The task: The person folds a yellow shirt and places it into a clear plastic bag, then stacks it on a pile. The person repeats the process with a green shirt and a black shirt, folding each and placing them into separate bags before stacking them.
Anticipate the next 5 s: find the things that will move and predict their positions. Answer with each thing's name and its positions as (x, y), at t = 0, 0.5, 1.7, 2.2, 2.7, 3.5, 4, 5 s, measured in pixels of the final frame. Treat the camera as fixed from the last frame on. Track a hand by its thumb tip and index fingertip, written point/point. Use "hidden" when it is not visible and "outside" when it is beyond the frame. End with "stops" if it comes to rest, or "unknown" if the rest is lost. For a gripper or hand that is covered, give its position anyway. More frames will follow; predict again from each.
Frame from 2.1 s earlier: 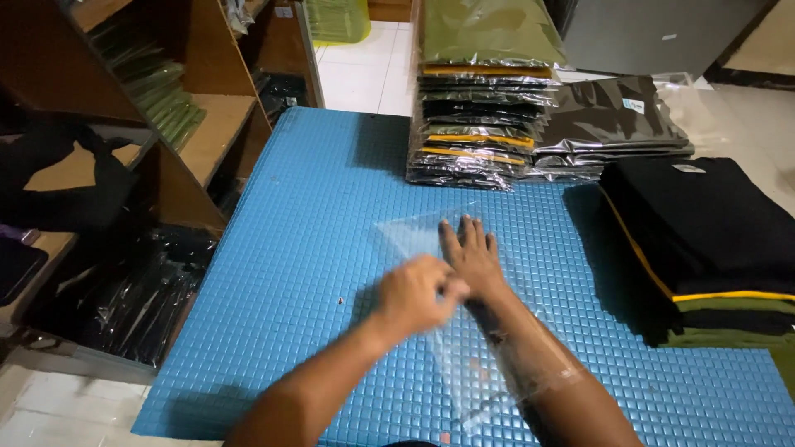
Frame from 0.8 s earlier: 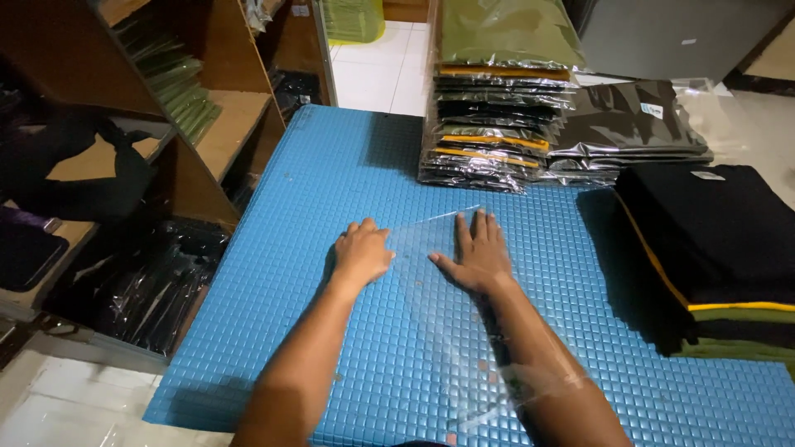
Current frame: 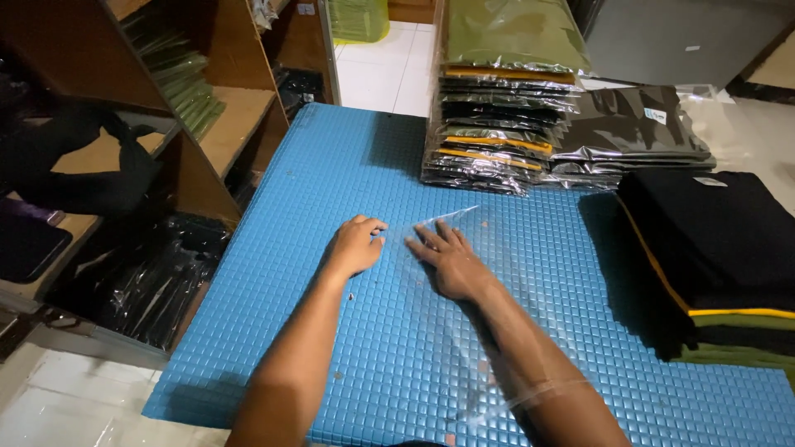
clear plastic bag: (475, 304) (472, 302) (436, 266) (441, 290) (424, 265) (420, 258) (424, 255) (428, 253)
folded black shirt: (718, 233) (718, 233) (718, 233) (718, 233) (718, 233) (718, 233) (718, 233) (735, 235)
left hand: (380, 240)/(385, 229) (378, 235)/(386, 231) (333, 224)/(341, 219) (374, 226)/(373, 222) (394, 232)/(374, 214) (435, 340)/(438, 340) (446, 330)/(431, 334) (412, 325)/(419, 323)
right hand: (429, 267)/(407, 241) (415, 271)/(407, 251) (412, 318)/(419, 232) (401, 329)/(402, 243) (395, 294)/(412, 221) (403, 258)/(413, 223) (418, 306)/(431, 240) (771, 303)/(763, 249)

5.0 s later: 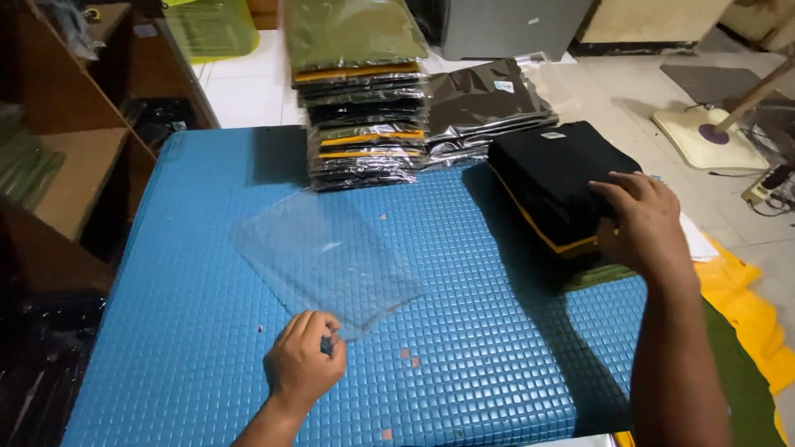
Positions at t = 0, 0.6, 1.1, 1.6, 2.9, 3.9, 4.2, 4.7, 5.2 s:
clear plastic bag: (325, 261) (327, 261) (319, 260) (302, 258) (310, 274) (311, 272) (310, 272) (304, 253) (304, 245)
folded black shirt: (569, 176) (569, 174) (565, 187) (444, 319) (441, 305) (457, 277) (458, 279) (454, 266) (450, 260)
left hand: (327, 337)/(333, 332) (331, 341)/(336, 332) (319, 324)/(314, 325) (254, 325)/(248, 331) (301, 334)/(280, 343) (330, 359)/(323, 331) (323, 356)/(321, 337) (306, 307)/(309, 297) (312, 310)/(321, 307)
right hand: (609, 224)/(593, 183) (615, 209)/(595, 180) (553, 171)/(541, 173) (433, 338)/(381, 311) (442, 285)/(445, 262) (449, 283)/(436, 271) (440, 319)/(431, 273) (440, 273)/(417, 247) (461, 244)/(428, 212)

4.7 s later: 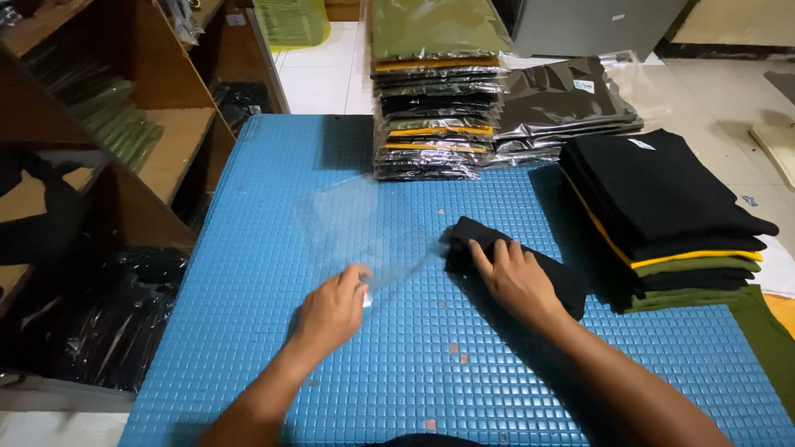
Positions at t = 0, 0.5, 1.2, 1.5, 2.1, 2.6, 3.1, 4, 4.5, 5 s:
clear plastic bag: (366, 238) (367, 230) (362, 232) (363, 236) (371, 253) (384, 270) (383, 270) (380, 271) (381, 267) (379, 264)
folded black shirt: (515, 268) (516, 261) (459, 331) (450, 332) (411, 298) (388, 269) (380, 276) (376, 271) (376, 264) (384, 260)
left hand: (364, 290)/(367, 280) (369, 294)/(377, 292) (359, 289)/(374, 275) (381, 291)/(396, 287) (394, 308)/(416, 307) (441, 391)/(440, 346) (330, 275)/(331, 289) (325, 274)/(330, 279) (321, 264)/(327, 278) (316, 253)/(321, 255)
right hand: (497, 274)/(476, 245) (525, 247)/(494, 211) (451, 305)/(422, 284) (444, 315)/(419, 292) (416, 273)/(399, 261) (375, 244)/(381, 223) (364, 250)/(370, 243) (394, 264)/(379, 241) (401, 249)/(375, 247) (390, 269)/(361, 228)

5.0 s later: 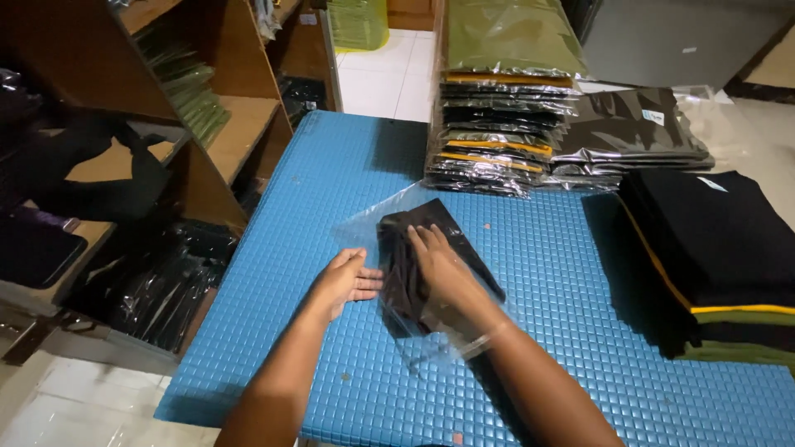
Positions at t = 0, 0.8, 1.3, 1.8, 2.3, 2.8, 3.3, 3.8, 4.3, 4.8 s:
folded black shirt: (429, 267) (425, 265) (423, 268) (420, 266) (406, 262) (408, 261) (412, 269) (407, 249) stops
left hand: (362, 251)/(365, 253) (343, 240)/(341, 241) (353, 251)/(339, 241) (343, 249)/(329, 232) (426, 399)/(428, 393) (430, 397)/(397, 343) (431, 398)/(406, 346) (434, 400)/(406, 346) (432, 412)/(404, 355) (422, 419)/(405, 360)
right hand: (433, 277)/(410, 233) (386, 261)/(359, 232) (401, 312)/(380, 269) (450, 327)/(401, 285) (405, 323)/(385, 278) (412, 319)/(395, 278) (415, 327)/(399, 282) (406, 303)/(388, 255) (406, 295)/(390, 255) (400, 307)/(399, 256)

